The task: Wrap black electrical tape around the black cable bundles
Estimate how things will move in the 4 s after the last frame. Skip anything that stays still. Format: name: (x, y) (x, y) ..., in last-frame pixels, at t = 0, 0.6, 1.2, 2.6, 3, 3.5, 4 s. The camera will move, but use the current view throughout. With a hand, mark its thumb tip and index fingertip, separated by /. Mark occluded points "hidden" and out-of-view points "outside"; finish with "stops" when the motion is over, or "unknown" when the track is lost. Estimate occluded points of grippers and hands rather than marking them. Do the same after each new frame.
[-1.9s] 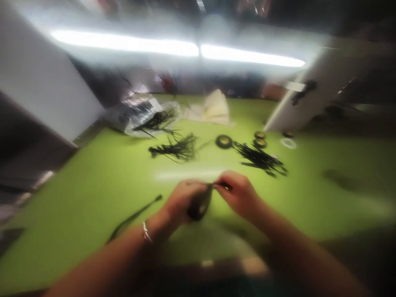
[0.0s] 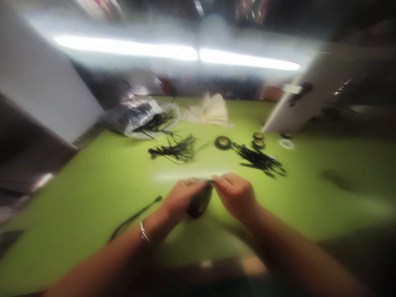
black electrical tape roll: (199, 203) (206, 213) (207, 207) (195, 206) (197, 205) (197, 202) (206, 205)
left hand: (208, 180)/(209, 192) (209, 185)/(209, 183) (207, 180)/(208, 184) (208, 181)/(206, 189) (211, 185)/(211, 186) (206, 180)/(202, 189) (213, 186)/(209, 176)
right hand: (218, 181)/(213, 180) (216, 187)/(215, 192) (215, 188)/(214, 194) (213, 186)/(211, 189) (215, 184)/(214, 188) (216, 185)/(210, 184) (215, 185)/(212, 190)

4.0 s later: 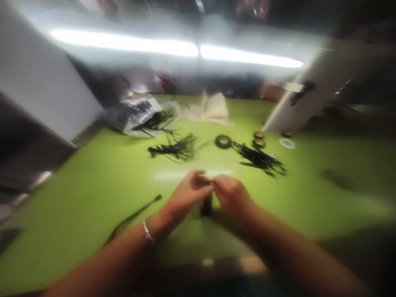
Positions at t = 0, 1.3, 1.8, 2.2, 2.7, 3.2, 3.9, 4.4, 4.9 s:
black electrical tape roll: (206, 204) (205, 203) (203, 205) (207, 194) (200, 206) (200, 206) hidden hidden (210, 209)
folded black cable bundle: (210, 181) (210, 181) (211, 185) (215, 178) (215, 186) (212, 189) hidden hidden (240, 171)
left hand: (214, 185)/(210, 175) (208, 180)/(208, 190) (210, 185)/(209, 189) (207, 190)/(210, 168) (204, 199)/(212, 198) (211, 191)/(212, 197) unknown
right hand: (215, 184)/(212, 189) (218, 185)/(210, 184) (212, 190)/(207, 189) (216, 183)/(214, 188) (218, 188)/(219, 196) (217, 191)/(225, 201) unknown

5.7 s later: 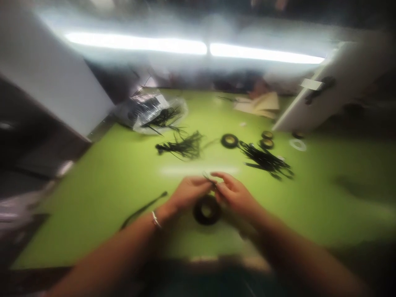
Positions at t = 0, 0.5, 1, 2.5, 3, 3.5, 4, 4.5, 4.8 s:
black electrical tape roll: (207, 210) (208, 211) (206, 211) (207, 211) (207, 211) (207, 211) (207, 213) (204, 179) (212, 179)
folded black cable bundle: (212, 182) (208, 187) (202, 185) (216, 158) (218, 157) (221, 156) (225, 154) stops
thin black cable: hidden hidden hidden hidden (197, 149) (206, 155) (211, 189) (199, 166) (195, 169)
left hand: (213, 185)/(218, 182) (210, 181)/(210, 189) (202, 173)/(202, 182) (210, 186)/(212, 190) (206, 181)/(209, 185) (190, 167)/(193, 153) (205, 199)/(212, 190) (201, 174)/(200, 173) (201, 175)/(203, 167)
right hand: (216, 182)/(210, 175) (209, 196)/(204, 175) unknown

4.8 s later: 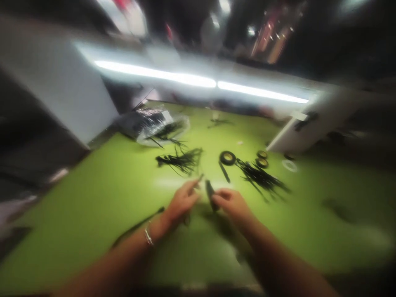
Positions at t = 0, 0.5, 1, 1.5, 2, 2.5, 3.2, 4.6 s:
black electrical tape roll: (212, 196) (209, 200) (207, 200) (207, 201) (208, 201) (206, 200) (207, 209) (203, 208)
thin black cable: (196, 185) (202, 188) (199, 185) (200, 186) (203, 189) (203, 189) (206, 194) (202, 189)
left hand: (201, 191)/(203, 183) (203, 190)/(202, 193) (201, 193)/(202, 181) (199, 187)/(198, 195) (202, 194)/(200, 185) (204, 194)/(207, 194) (203, 195)/(208, 195) (202, 190)/(203, 191)
right hand: (211, 196)/(212, 202) (210, 200)/(212, 206) (208, 202)/(212, 209) (209, 202)/(214, 209) (209, 203)/(213, 209) (209, 204)/(213, 210) (217, 195)/(215, 190) (208, 207)/(210, 204)

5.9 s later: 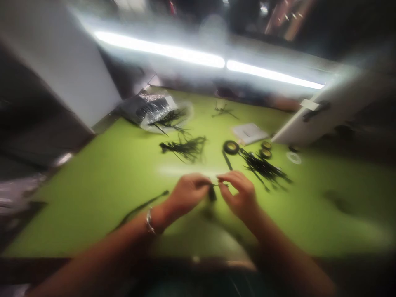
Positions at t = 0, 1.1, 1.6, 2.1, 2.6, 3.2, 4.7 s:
black electrical tape roll: (212, 193) (210, 202) (212, 201) (207, 197) (213, 198) (219, 187) (201, 200)
thin black cable: (212, 184) (208, 186) (211, 186) (212, 184) (211, 185) (208, 175) (198, 180)
left hand: (208, 186)/(214, 186) (208, 190)/(208, 193) (212, 186)/(208, 194) (209, 186)/(212, 188) (209, 187)/(208, 193) (208, 189)/(210, 183) (214, 182)/(212, 186)
right hand: (220, 186)/(215, 182) (216, 189)/(209, 191) (217, 188)/(211, 190) (217, 186)/(214, 187) (217, 188)/(211, 189) (224, 180)/(223, 184) (216, 186)/(213, 190)

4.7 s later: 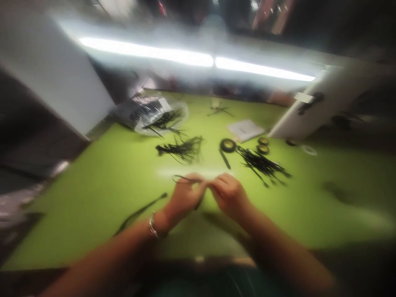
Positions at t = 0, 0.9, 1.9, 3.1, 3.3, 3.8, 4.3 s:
left hand: (211, 181)/(209, 186) (207, 178)/(208, 187) (213, 187)/(212, 188) (208, 178)/(205, 191) (215, 188)/(208, 194) (210, 184)/(210, 188) (208, 183)/(206, 191)

